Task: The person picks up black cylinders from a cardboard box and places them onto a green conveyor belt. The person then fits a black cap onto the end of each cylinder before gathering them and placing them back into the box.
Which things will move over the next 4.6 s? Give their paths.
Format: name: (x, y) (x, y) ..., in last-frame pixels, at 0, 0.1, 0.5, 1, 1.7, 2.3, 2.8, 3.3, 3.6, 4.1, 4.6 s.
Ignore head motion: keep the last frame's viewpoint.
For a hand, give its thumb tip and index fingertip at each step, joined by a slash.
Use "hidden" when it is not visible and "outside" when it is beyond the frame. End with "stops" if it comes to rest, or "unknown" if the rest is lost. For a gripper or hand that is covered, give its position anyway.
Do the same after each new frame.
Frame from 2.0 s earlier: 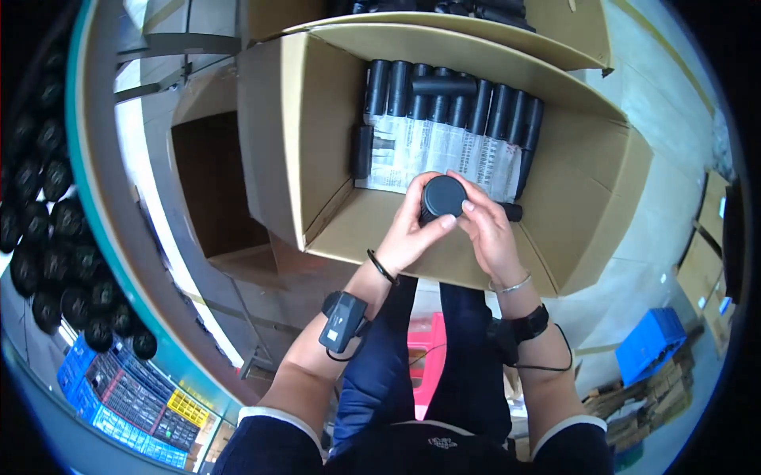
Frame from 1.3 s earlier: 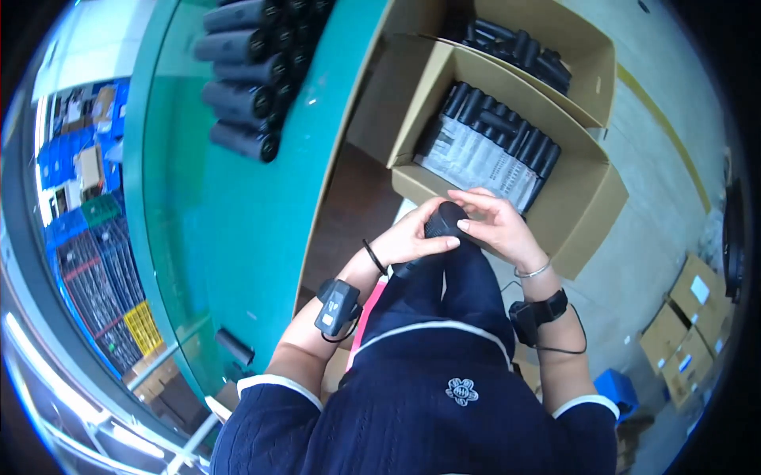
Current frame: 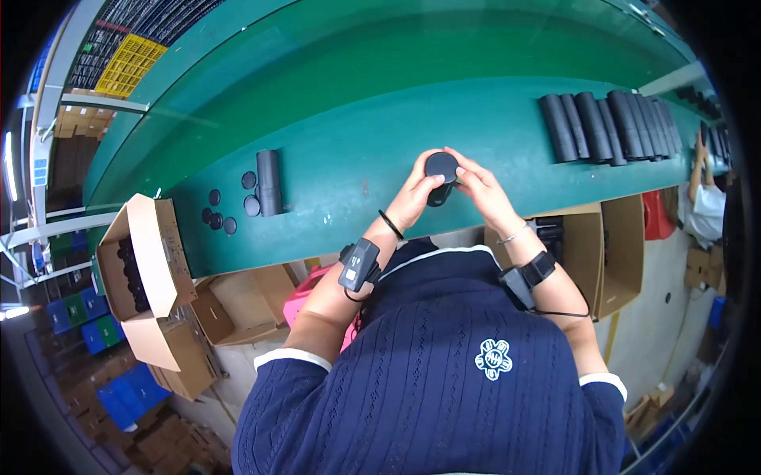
black capped cylinder: (440, 176) (441, 173) (442, 172) (450, 164) (451, 182) (464, 180) (472, 167) (676, 130) (675, 131) stops
row of black cylinders: (609, 127) (609, 127) (609, 127) (609, 127) (609, 127) (609, 127) (609, 127) (609, 127) (609, 127) (619, 134) (617, 140)
left hand: (444, 176)/(442, 154) (445, 173)/(443, 152) (458, 192)/(437, 152) (462, 182)/(448, 143) (460, 203)/(446, 161) (479, 197)/(465, 162) (468, 164)/(471, 147) (473, 167)/(478, 169) (496, 156)/(498, 160) (576, 130)/(533, 120) (567, 136)/(529, 125)
right hand: (459, 169)/(448, 152) (453, 169)/(444, 149) (448, 188)/(443, 148) (453, 176)/(449, 140) (470, 196)/(452, 160) (469, 182)/(458, 163) (482, 191)/(478, 145) (671, 149)/(684, 142) (675, 147)/(684, 143) (675, 137)/(679, 139) (671, 146)/(673, 145)

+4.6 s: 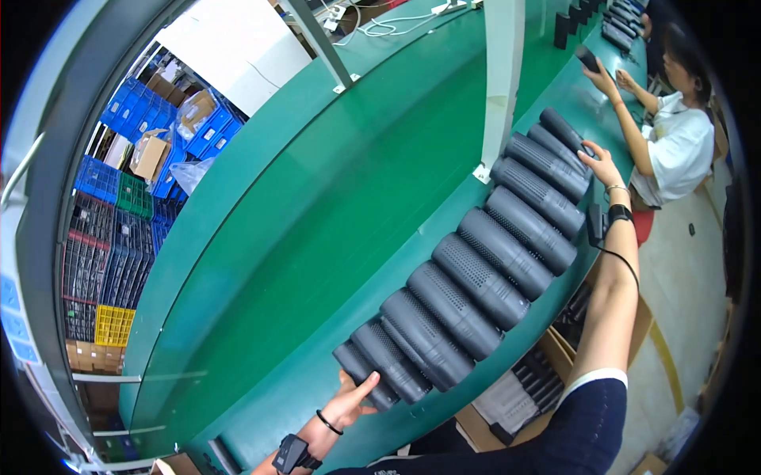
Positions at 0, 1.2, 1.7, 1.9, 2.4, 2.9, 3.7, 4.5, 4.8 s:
row of black cylinders: (479, 279) (482, 282) (475, 279) (474, 278) (461, 289) (465, 274) (467, 286) (481, 299) hidden
left hand: (376, 373)/(353, 364) (379, 354)/(363, 348) (386, 343)/(375, 337) (389, 339)/(384, 335) (398, 331)/(381, 326) (412, 308)/(413, 306) (383, 306)/(398, 307) (437, 432)/(436, 432) (421, 397)/(415, 391)
right hand: (577, 155)/(581, 142) (604, 141)/(600, 131) (626, 171)/(616, 157) (638, 195)/(621, 182) (548, 413)/(546, 386) outside outside outside (445, 468)/(449, 464)

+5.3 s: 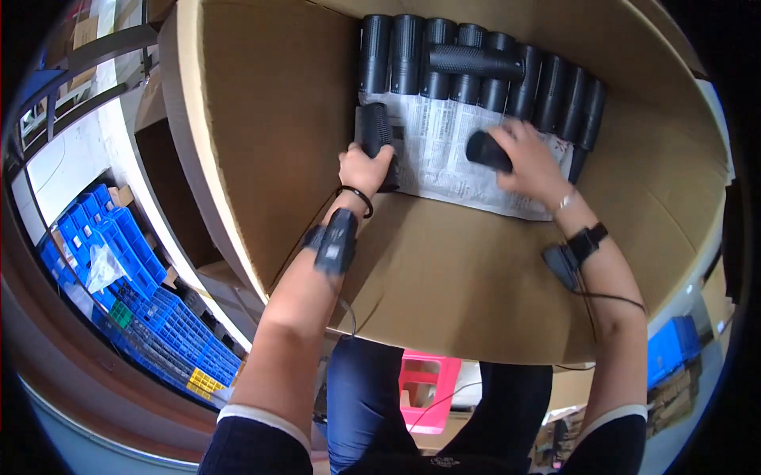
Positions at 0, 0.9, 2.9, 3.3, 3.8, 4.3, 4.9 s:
black perforated cylinder: (377, 140) (473, 72) hidden hidden hidden hidden hidden
black perforated cylinder: (493, 152) (492, 76) hidden hidden hidden hidden hidden
bunch of black cylinders: (442, 62) (442, 62) (461, 69) (456, 72) (466, 80) (462, 100) (502, 292)
left hand: (387, 149)/(360, 140) (464, 54)/(446, 42) (413, 42)/(413, 50) (411, 42)/(414, 55) (426, 64)/(418, 53) (434, 96)/(418, 76) (448, 315)/(440, 208)
right hand: (509, 174)/(494, 135) (485, 82)/(513, 57) (513, 67)/(502, 70) (515, 65)/(497, 70) (513, 67)/(498, 73) (513, 88)/(496, 93) (586, 293)/(550, 237)

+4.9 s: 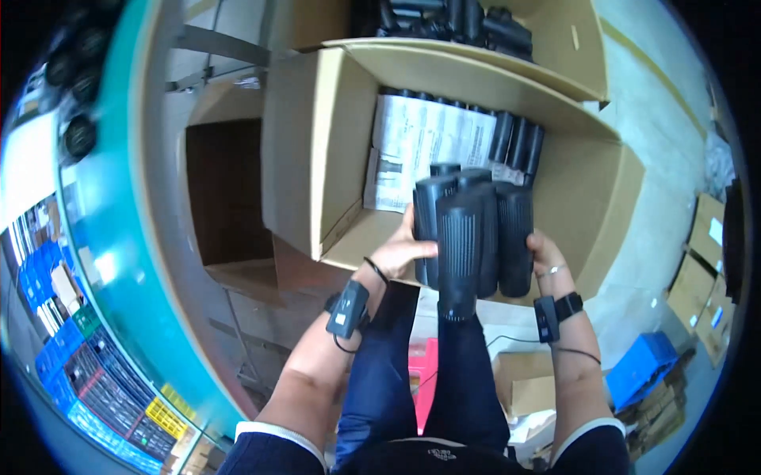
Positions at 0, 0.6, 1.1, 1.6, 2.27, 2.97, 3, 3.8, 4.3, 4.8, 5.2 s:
bunch of black cylinders: (471, 237) (410, 416) (196, 376) (187, 342) (197, 320) hidden hidden hidden hidden hidden hidden
black capped cylinder: hidden hidden hidden (212, 365) (233, 360) (209, 402) (209, 403) (203, 403) (200, 402) (208, 400) (208, 409)
black capped cylinder: hidden hidden hidden hidden (171, 322) (157, 339) (156, 335) (123, 185) stops
left hand: (438, 250)/(430, 201) (387, 416)/(360, 352) (195, 389)/(195, 354) (198, 371)/(205, 346) (208, 359)/(223, 351) (208, 401)/(200, 393) (210, 403)/(201, 395) (208, 404)/(195, 395) (209, 398)/(195, 394) (216, 399)/(204, 388) (214, 413)/(202, 398)
right hand: (527, 241)/(502, 222) (482, 394)/(452, 359) (174, 341)/(192, 330) (168, 297)/(182, 275) (179, 248)/(165, 206) (154, 355)/(137, 343) (151, 357)/(129, 339) (192, 401)/(192, 396) (207, 413)/(188, 402) (202, 408)/(197, 397) (202, 410)/(197, 407)

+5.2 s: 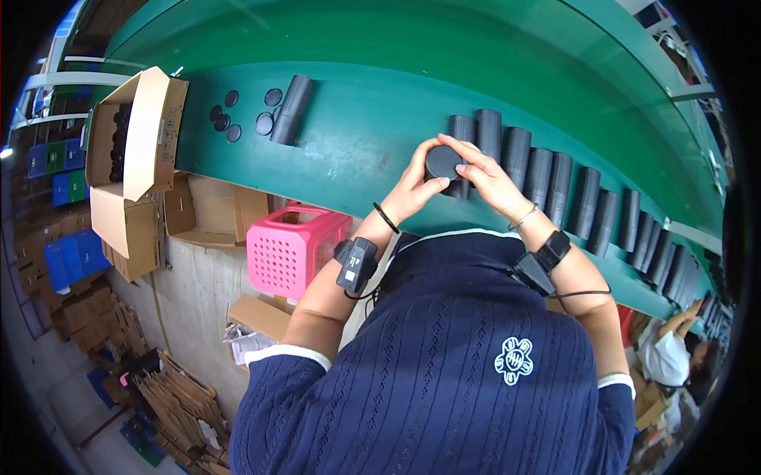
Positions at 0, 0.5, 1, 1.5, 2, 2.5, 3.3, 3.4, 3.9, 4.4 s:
black capped cylinder: (444, 164) (435, 172) (436, 176) (459, 197) (563, 191) (643, 238) hidden hidden hidden hidden
black capped cylinder: hidden hidden hidden hidden hidden hidden (611, 269) (603, 267) (587, 257) (635, 230)
left hand: (448, 182)/(442, 142) (445, 193)/(430, 147) (445, 194)/(431, 154) (466, 219)/(465, 174) (484, 183)/(483, 148) (461, 151)/(462, 147) (605, 289)/(623, 261) (600, 284)/(615, 258) (588, 272)/(596, 255) (597, 242)/(612, 230)
right hand: (459, 169)/(441, 139) (437, 194)/(432, 146) (441, 203)/(440, 150) (475, 197)/(465, 154) (568, 222)/(590, 196) (635, 234)/(655, 232) (616, 280)/(622, 263) (610, 278)/(613, 262) (594, 269)/(599, 258) (621, 242)/(645, 238)

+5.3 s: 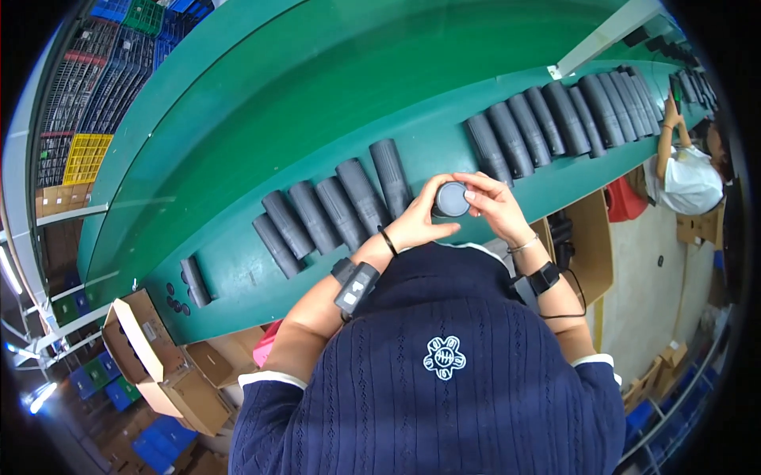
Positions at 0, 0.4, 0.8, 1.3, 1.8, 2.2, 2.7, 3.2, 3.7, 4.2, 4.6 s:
black capped cylinder: (451, 199) (463, 201) (465, 201) (463, 208) (458, 209) (538, 123) hidden hidden hidden hidden hidden
black capped cylinder: (391, 177) (391, 177) (391, 177) (391, 177) (391, 177) (392, 191) (420, 190) (427, 199) (465, 146) (462, 156) (462, 156)
black capped cylinder: (364, 196) (364, 196) (364, 196) (364, 196) (364, 196) (364, 196) (364, 196) (364, 196) (378, 194) (405, 208) (430, 177)
left hand: (458, 225)/(456, 175) (477, 226)/(466, 181) (467, 204)/(468, 172) (467, 229)/(466, 185) (467, 229)/(463, 189) (408, 162)/(377, 133) (433, 210)/(426, 168) (433, 203)/(429, 181) (393, 177)/(356, 149) (414, 213)/(411, 187) (372, 184)/(336, 168)
right hand: (469, 191)/(457, 176) (479, 192)/(471, 182) (483, 191)/(472, 171) (462, 229)/(468, 183) (464, 245)/(478, 186) (540, 150)/(554, 120) (494, 174)/(479, 142) (443, 202)/(440, 175) (459, 159)/(469, 124) (417, 201)/(405, 189) (428, 186)/(435, 134)

